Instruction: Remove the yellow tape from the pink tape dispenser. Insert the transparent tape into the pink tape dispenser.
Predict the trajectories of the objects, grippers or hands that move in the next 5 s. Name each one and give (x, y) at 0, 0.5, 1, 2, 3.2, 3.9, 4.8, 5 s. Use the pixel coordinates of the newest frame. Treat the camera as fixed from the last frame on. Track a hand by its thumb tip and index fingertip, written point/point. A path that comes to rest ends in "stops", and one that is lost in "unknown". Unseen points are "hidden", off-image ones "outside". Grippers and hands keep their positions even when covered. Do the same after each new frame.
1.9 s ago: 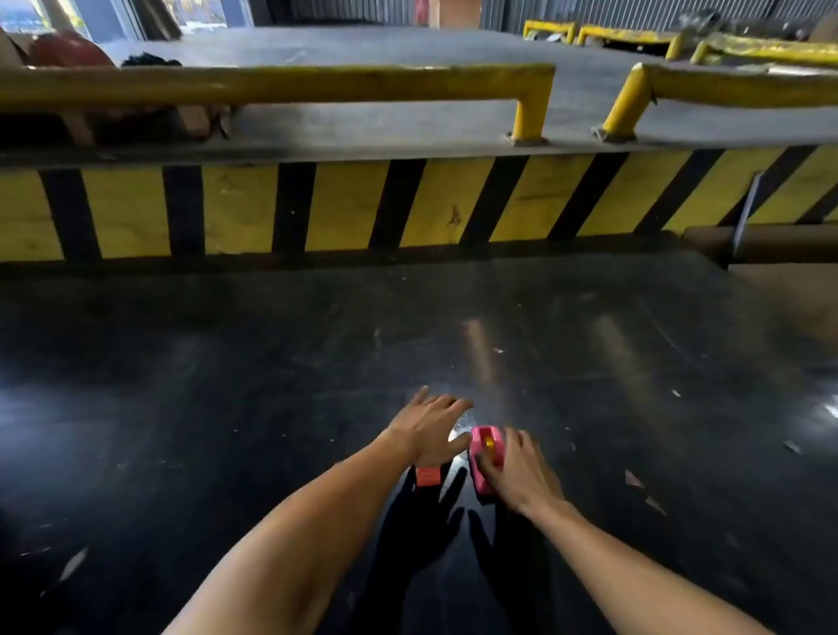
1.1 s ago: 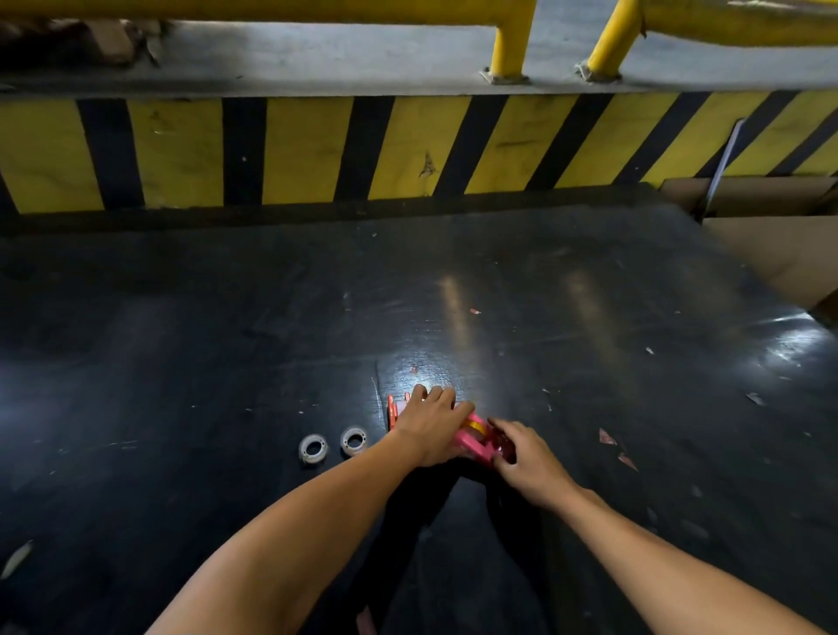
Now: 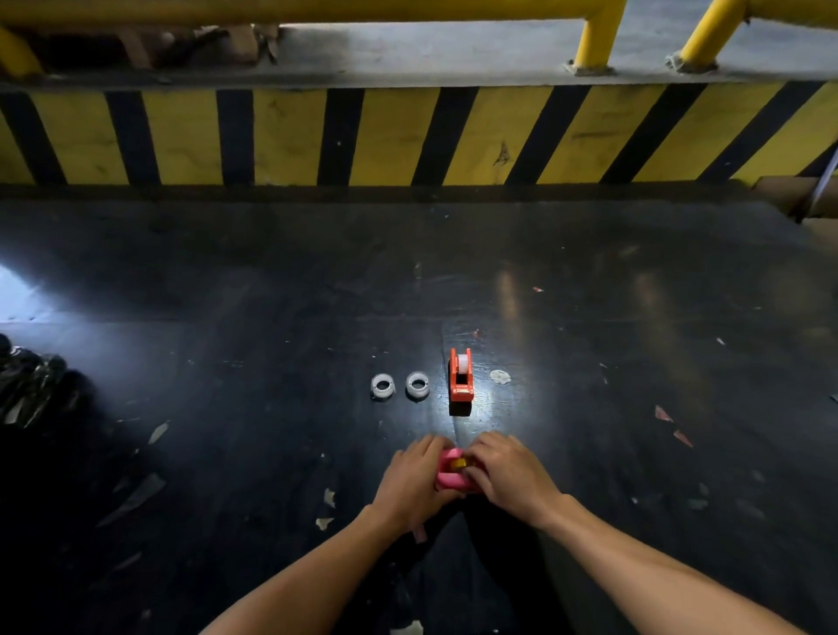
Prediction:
yellow tape roll: (460, 462) (461, 462) (483, 437) (545, 460) hidden hidden hidden hidden
transparent tape roll: (416, 385) (416, 385) (416, 385) (416, 385) (419, 407) (445, 425) (451, 452) (456, 457)
small clear plastic spindle: hidden hidden (473, 444) (409, 437) (396, 415) (433, 428) (450, 455) (456, 462)
left hand: (468, 488)/(453, 450) (470, 489)/(455, 449) (484, 452)/(480, 435) (423, 432)/(418, 429) (401, 421)/(391, 410) (438, 432)/(437, 420) (453, 458)/(443, 444) (462, 461)/(452, 446)
right hand: (465, 465)/(465, 453) (465, 463)/(464, 451) (481, 447)/(479, 445) (521, 457)/(538, 453) (420, 405)/(413, 390) (449, 421)/(442, 407) (464, 442)/(459, 428) (460, 464)/(459, 443)

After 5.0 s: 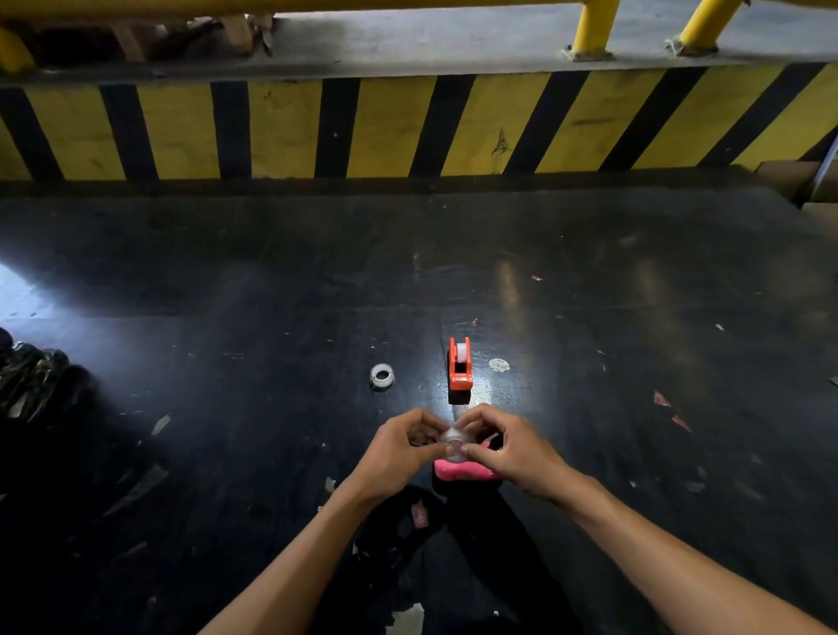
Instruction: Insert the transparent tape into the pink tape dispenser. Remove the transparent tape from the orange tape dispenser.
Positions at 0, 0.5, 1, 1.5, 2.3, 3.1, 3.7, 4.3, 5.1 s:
pink tape dispenser: (466, 469) (463, 461) (458, 462) (463, 461) (468, 461) (468, 460) (523, 374) (518, 348) (523, 363)
transparent tape roll: (454, 444) (467, 448) (457, 453) (463, 452) (466, 452) (463, 453) (530, 367) (523, 346) (525, 354)
transparent tape roll with printed white core: (461, 352) (461, 352) (461, 352) (461, 352) (461, 352) (461, 352) (461, 352) (461, 352) (460, 406)
orange tape dispenser: (461, 365) (461, 365) (461, 365) (461, 365) (461, 365) (461, 365) (461, 365) (461, 365) (465, 424)
orange dispenser side cover: (452, 363) (452, 363) (452, 363) (452, 363) (452, 363) (452, 363) (452, 363) (452, 363) (449, 405)
left hand: (460, 447)/(451, 433) (454, 466)/(456, 431) (451, 459)/(456, 443) (459, 456)/(460, 445) (458, 456)/(458, 444) (425, 449)/(428, 419) (414, 438)/(398, 408) (418, 425)/(408, 387) (455, 414)/(450, 413)
right hand: (458, 450)/(457, 429) (475, 451)/(470, 440) (472, 458)/(464, 448) (475, 452)/(483, 453) (508, 456)/(518, 458) (488, 464)/(487, 420) (505, 373)/(537, 366) (506, 340)/(529, 325) (466, 415)/(467, 400)

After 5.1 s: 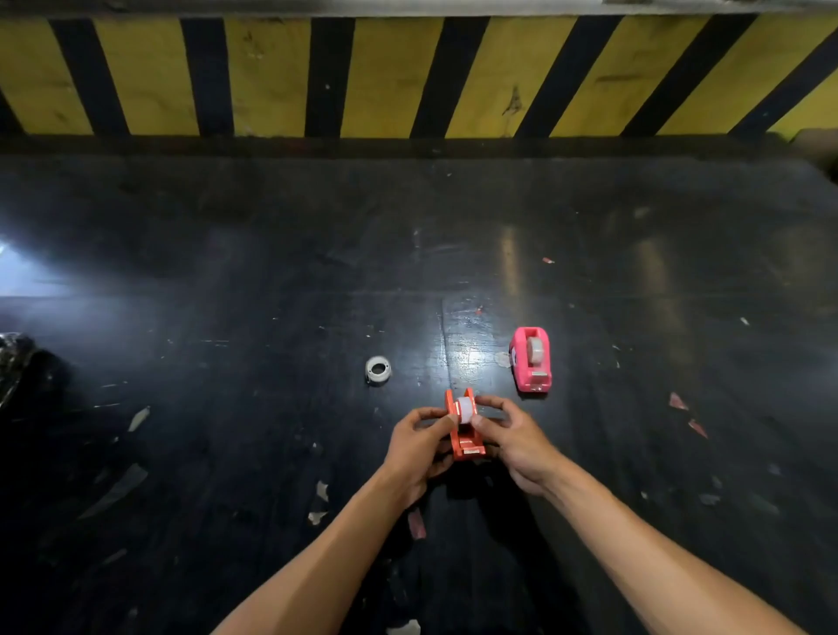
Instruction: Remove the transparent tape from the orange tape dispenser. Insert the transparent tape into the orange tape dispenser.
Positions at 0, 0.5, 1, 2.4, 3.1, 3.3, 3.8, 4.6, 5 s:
transparent tape roll: (377, 369) (377, 369) (377, 369) hidden (454, 406) (465, 411) (476, 421) (491, 424) (489, 433)
transparent tape roll with printed white core: (463, 410) (477, 424) (471, 443) (450, 464) stops
orange tape dispenser: (467, 427) (485, 443) (481, 464) (535, 428) (485, 421) (487, 428) (490, 437) (491, 443) (489, 450)
orange dispenser side cover: (453, 424) (411, 464) (417, 588) (417, 588) (417, 588) (417, 588) (417, 588) (417, 494) (442, 488)
left hand: (457, 419)/(452, 416) (423, 446)/(414, 441) (459, 429)/(468, 433) (385, 383)/(388, 344) (462, 419)/(461, 374) (474, 424)/(473, 372) (483, 439)/(483, 408) (419, 440)/(400, 403) (443, 428)/(420, 398)
right hand: (469, 421)/(471, 403) (482, 436)/(483, 412) (476, 457)/(472, 430) (536, 422)/(538, 400) (484, 418)/(489, 379) (484, 429)/(487, 385) (499, 431)/(494, 393) (500, 439)/(493, 400) (497, 446)/(491, 405)

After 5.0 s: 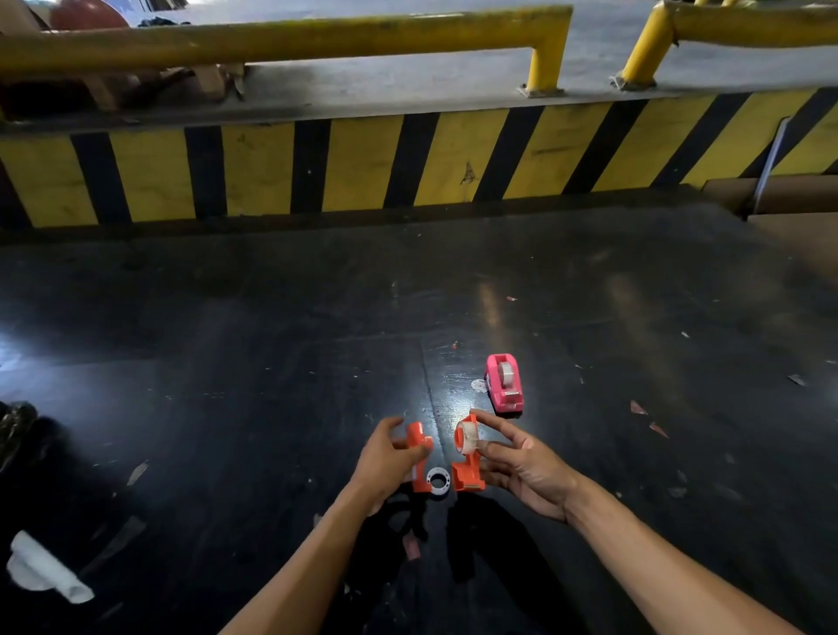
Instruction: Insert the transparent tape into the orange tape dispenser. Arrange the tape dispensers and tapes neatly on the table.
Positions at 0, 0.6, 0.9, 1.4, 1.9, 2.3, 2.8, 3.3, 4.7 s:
transparent tape roll: (466, 437) (462, 446) (458, 461) (442, 466) (457, 519) (451, 517) (457, 517) (458, 518) (454, 373)
orange tape dispenser: (469, 456) (463, 464) (465, 480) (455, 479) (468, 521) (461, 526) (471, 518) (473, 519) (452, 384)
orange dispenser side cover: (419, 457) (447, 462) (450, 481) (448, 492) (462, 537) (457, 536) (468, 531) (470, 530) (445, 384)
left hand: (427, 446)/(405, 423) (453, 451)/(448, 424) (459, 469)/(448, 447) (440, 478)/(418, 471) (456, 539)/(450, 503) (455, 531)/(450, 499) (458, 529)/(450, 500) (459, 531)/(451, 501) (402, 475)/(384, 442)
right hand: (474, 448)/(466, 416) (469, 454)/(461, 422) (465, 467)/(455, 437) (453, 509)/(450, 465) (479, 532)/(467, 502) (449, 506)/(470, 512) (499, 499)/(514, 505) (508, 509)/(515, 519) (439, 385)/(467, 370)

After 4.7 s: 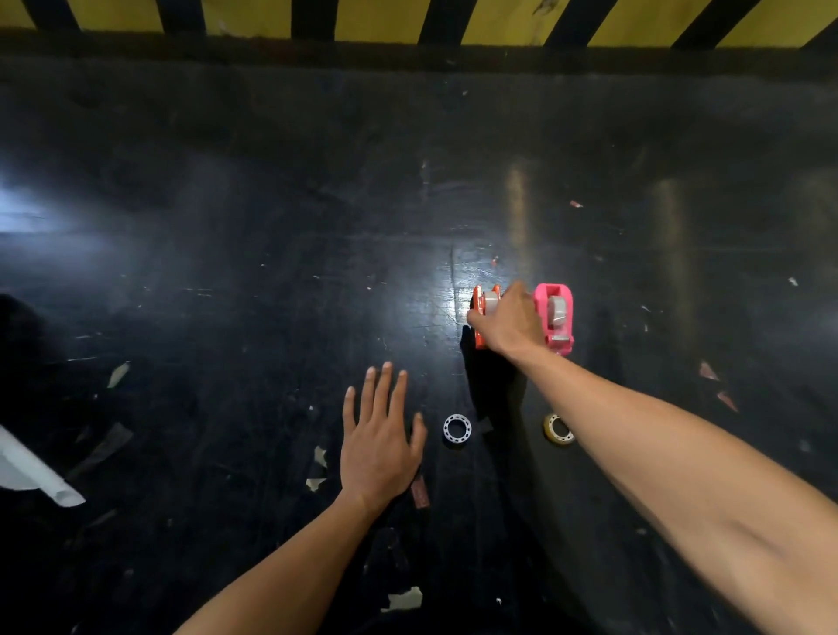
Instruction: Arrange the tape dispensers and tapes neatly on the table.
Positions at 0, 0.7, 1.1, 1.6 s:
yellow tape roll: (558, 428) (552, 427) (450, 387) (428, 326)
transparent tape roll with printed white core: (457, 428) (458, 429) (394, 365) (390, 323)
left hand: (416, 415)/(398, 374) (470, 451)/(471, 403) (400, 376)/(398, 346) (393, 336)/(393, 317)
right hand: (470, 315)/(507, 299) (556, 457)/(544, 415) (451, 395)/(444, 376) (447, 329)/(432, 316)

